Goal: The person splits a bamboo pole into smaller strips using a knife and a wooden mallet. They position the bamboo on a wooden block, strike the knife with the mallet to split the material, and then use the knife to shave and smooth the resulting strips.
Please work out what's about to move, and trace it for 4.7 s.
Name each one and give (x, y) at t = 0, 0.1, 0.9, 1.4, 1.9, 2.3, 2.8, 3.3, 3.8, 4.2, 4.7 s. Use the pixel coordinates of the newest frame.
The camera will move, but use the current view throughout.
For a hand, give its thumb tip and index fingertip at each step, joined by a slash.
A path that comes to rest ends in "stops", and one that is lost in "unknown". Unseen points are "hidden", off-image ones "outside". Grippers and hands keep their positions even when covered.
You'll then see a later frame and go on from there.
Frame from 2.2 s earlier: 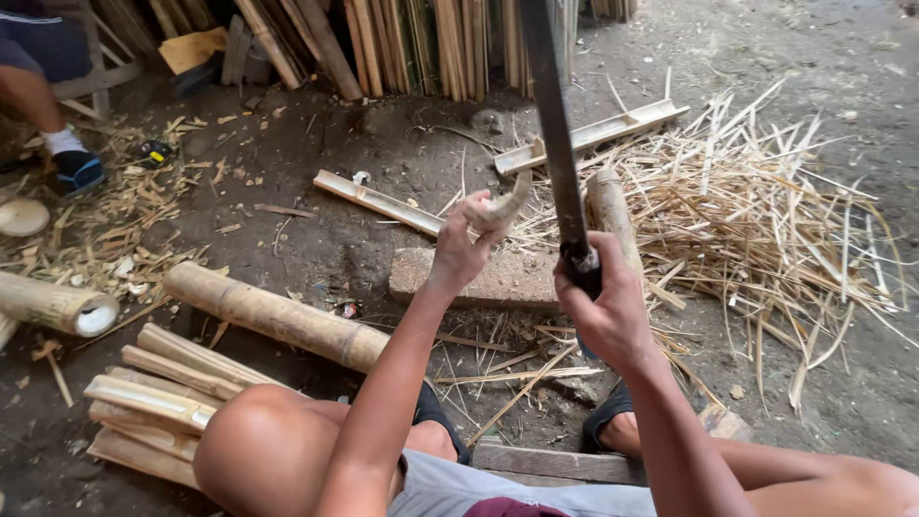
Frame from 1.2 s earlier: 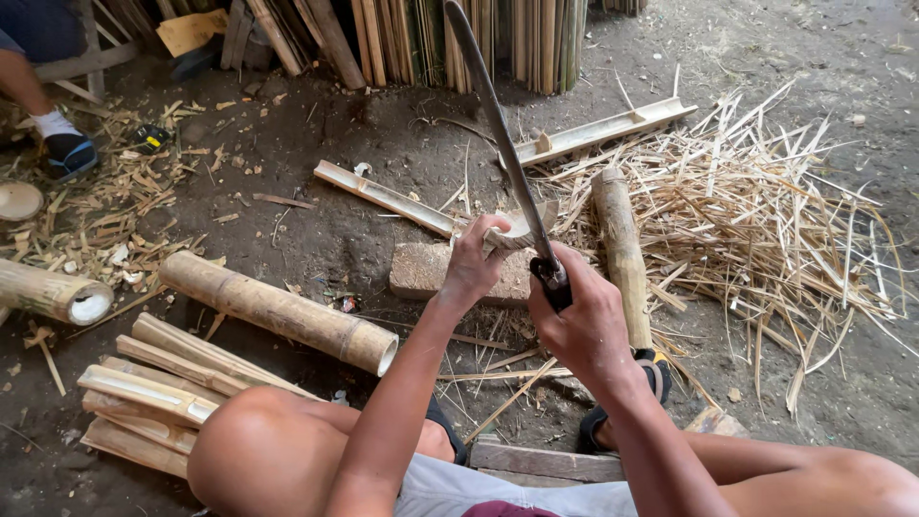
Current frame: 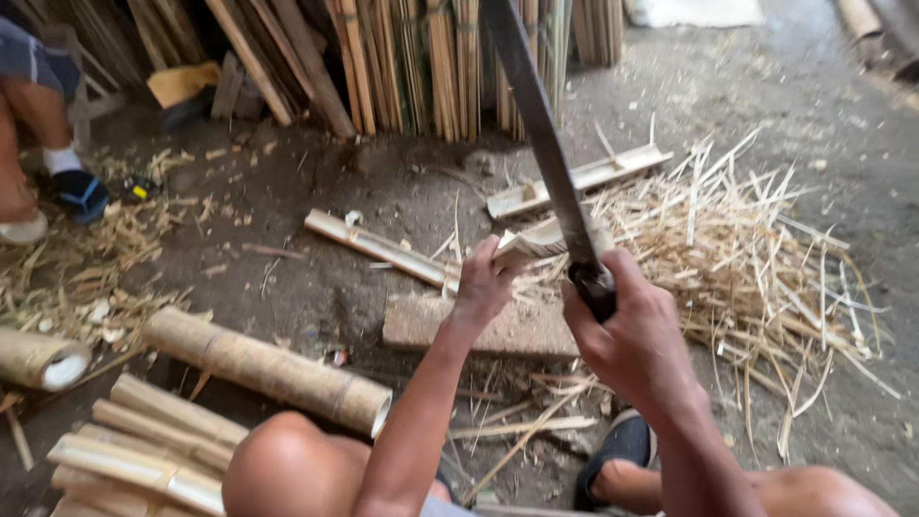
machete with blue-tipped handle: (560, 187) (574, 158) (540, 166) (535, 139) (561, 105) (499, 121) (506, 205) (481, 254) (496, 272) (492, 288) (488, 292)
half-round bamboo section: (534, 244) (538, 231) (512, 228) (520, 211) (530, 205) (500, 223) (522, 239) (545, 182) (500, 183) (513, 177) (483, 187)
left hand: (521, 259)/(507, 248) (520, 255)/(506, 241) (507, 242)/(493, 225) (453, 195)/(453, 200) (487, 9)/(462, 48) (408, 11)/(390, 63) (422, 139)/(415, 175) (438, 200)/(431, 224) (462, 229)/(456, 185) (485, 242)/(425, 171) (496, 233)/(456, 194)
right hand: (571, 290)/(585, 285) (579, 280)/(589, 269) (566, 235)/(575, 224) (542, 179)/(549, 178) (595, 195)/(611, 189) (571, 192)/(586, 169) (576, 244)/(585, 246) (538, 289)/(545, 292) (493, 305)/(506, 296) (504, 303)/(503, 297) (487, 313)/(493, 306)

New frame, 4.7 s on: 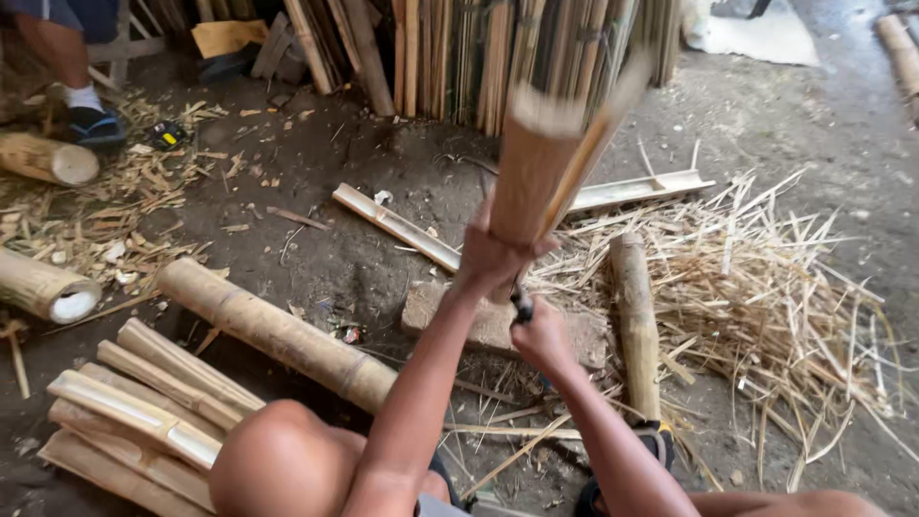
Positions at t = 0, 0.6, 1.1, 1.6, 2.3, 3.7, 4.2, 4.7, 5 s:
machete with blue-tipped handle: (520, 299) (513, 306) (514, 311) (511, 322) (475, 301) (470, 298) (484, 311) stops
half-round bamboo section: (534, 194) (535, 195) (536, 196) (535, 195) (286, 263) (239, 293) stops
narrow split bamboo piece: (402, 230) (402, 230) (402, 230) (402, 230) (402, 230) (334, 226) (275, 297) (288, 312) (288, 312)
left hand: (549, 241)/(512, 197) (549, 243)/(525, 224) (542, 248)/(524, 233) (538, 244)/(521, 236) (293, 248)/(273, 249) (367, 242)/(334, 263) (288, 282)/(254, 305) (452, 243)/(452, 240) (543, 236)/(540, 227)
right hand: (516, 319)/(523, 313) (510, 333)/(521, 322) (516, 340)/(520, 329) (514, 347)/(524, 344) (417, 356)/(425, 289) (483, 343)/(513, 315) (427, 329)/(437, 303) (494, 295)/(498, 284) (533, 312)/(540, 313)

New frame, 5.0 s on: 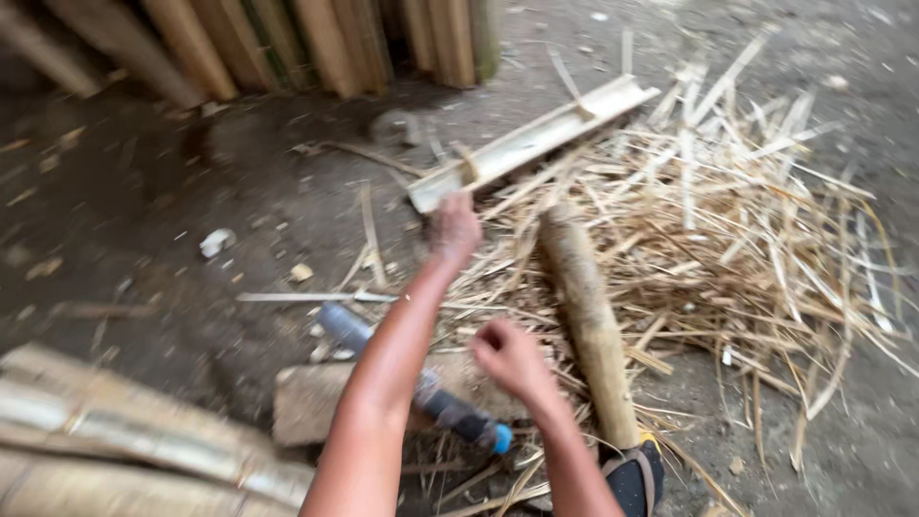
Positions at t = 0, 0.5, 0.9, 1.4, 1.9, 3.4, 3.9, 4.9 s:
machete with blue-tipped handle: (416, 381) (427, 350) (544, 328) (548, 442) outside outside outside outside
wide half-round bamboo section: (531, 141) (536, 156) (464, 128) (342, 376) (524, 483) outside outside outside
left hand: (470, 211)/(464, 199) (473, 188)/(465, 205) (427, 299)/(355, 265) (436, 496)/(347, 391) (544, 516)/(474, 471) (518, 513)/outside (517, 516)/outside (524, 511)/outside
right hand: (475, 347)/(484, 341) (453, 398)/(464, 364) (524, 355)/(527, 354) (530, 471)/(540, 443) outside outside outside outside

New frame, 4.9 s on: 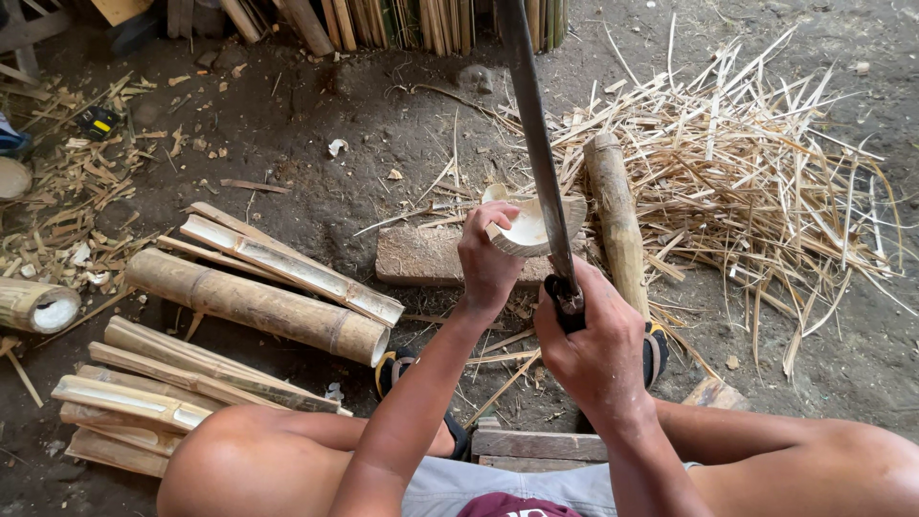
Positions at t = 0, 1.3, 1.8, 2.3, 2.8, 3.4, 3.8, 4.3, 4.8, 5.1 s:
machete with blue-tipped handle: (546, 187) (526, 71) outside (498, 99) (498, 105) (502, 202) (576, 88) (503, 243) (500, 251) (511, 249)
wide half-round bamboo section: (531, 230) (515, 160) (520, 92) (542, 103) (586, 44) (514, 91) (645, 42) (491, 97) (489, 110) (441, 112)
left hand: (537, 231)/(507, 221) (508, 190)/(486, 176) outside (423, 50)/(415, 76) (439, 45)/(433, 79) (440, 142)/(460, 106) (477, 195)/(423, 101) (508, 141)/(450, 95) (502, 140)/(468, 116) (469, 128)/(442, 122)
right hand: (548, 294)/(557, 256) (560, 142)/(564, 126) (572, 82)/(566, 62) (548, 134)/(551, 132) (559, 141)/(559, 147) (504, 231)/(514, 223) (569, 171)/(577, 181) (506, 261)/(514, 261) (501, 275)/(507, 265) (514, 281)/(517, 278)

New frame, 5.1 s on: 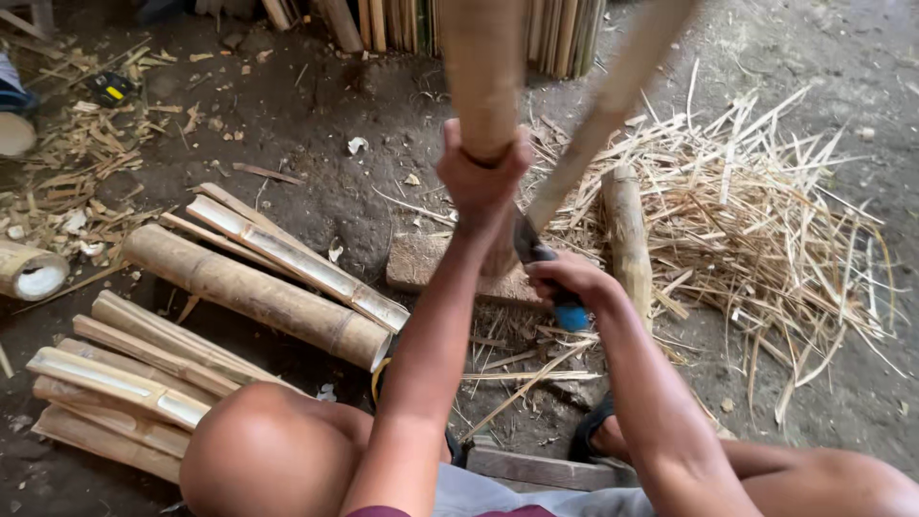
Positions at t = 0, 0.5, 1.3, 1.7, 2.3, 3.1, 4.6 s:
machete with blue-tipped handle: (534, 251) (513, 245) (211, 241) (401, 195) (743, 219) (736, 293) (611, 315)
wide half-round bamboo section: (485, 108) (420, 123) (231, 234) (298, 227) stops
split bamboo strip: (603, 122) (603, 122) (603, 122) (603, 122) (666, 199) (638, 142) (634, 310)
left hand: (526, 128)/(497, 119) (455, 135)/(409, 123) (228, 215)/(186, 237) (396, 211)/(390, 202) (595, 240)/(580, 212) (547, 176)/(530, 141) (455, 200)/(437, 196)
right hand: (534, 283)/(537, 280) (508, 290)/(520, 291) (357, 302)/(372, 285) (458, 282)/(479, 277) (620, 294)/(627, 307) (553, 313)/(566, 318) (546, 326)/(563, 305)

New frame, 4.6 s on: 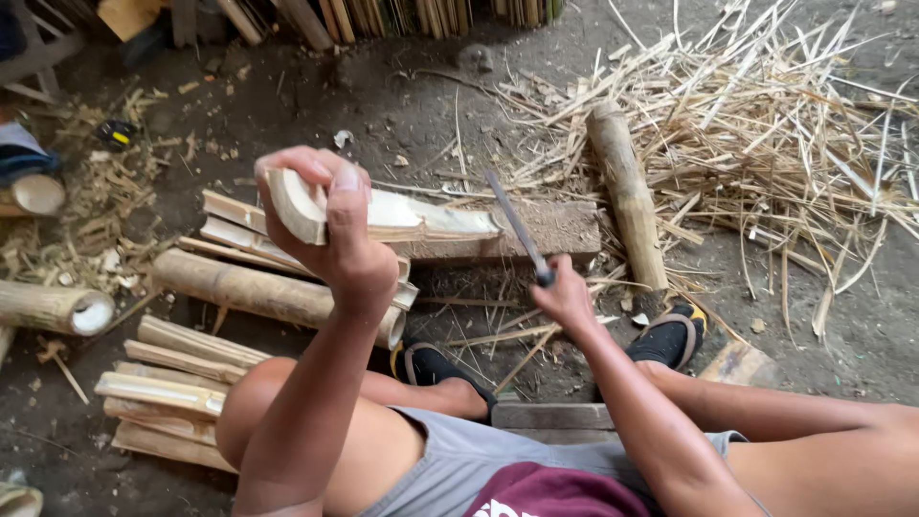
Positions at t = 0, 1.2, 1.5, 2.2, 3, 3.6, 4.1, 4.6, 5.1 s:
machete with blue-tipped handle: (531, 251) (748, 190) (812, 172) (561, 221) (579, 317) (487, 393) (445, 373) (481, 290) (536, 271)
split bamboo strip: (388, 215) outside outside (597, 161) (483, 281) (436, 289) (411, 320) (412, 281) (399, 279)
wooden club mallet: (627, 197) (848, 240) (883, 292) (835, 333) stops
left hand: (353, 168)/(335, 166) (829, 176)/(799, 141) (873, 206)/(855, 174) (431, 206)/(390, 190) (435, 259)/(405, 253) (428, 230)/(410, 223) (417, 224)/(400, 218) (397, 208)/(377, 204) (381, 197)/(362, 190)
right hand: (539, 284)/(554, 262) (726, 280)/(748, 301) (737, 291)/(786, 317) (546, 277)/(559, 251) (518, 302)/(531, 286) (519, 298)/(523, 279) (514, 296)/(522, 275) (518, 284)/(526, 266) (541, 284)/(552, 268)

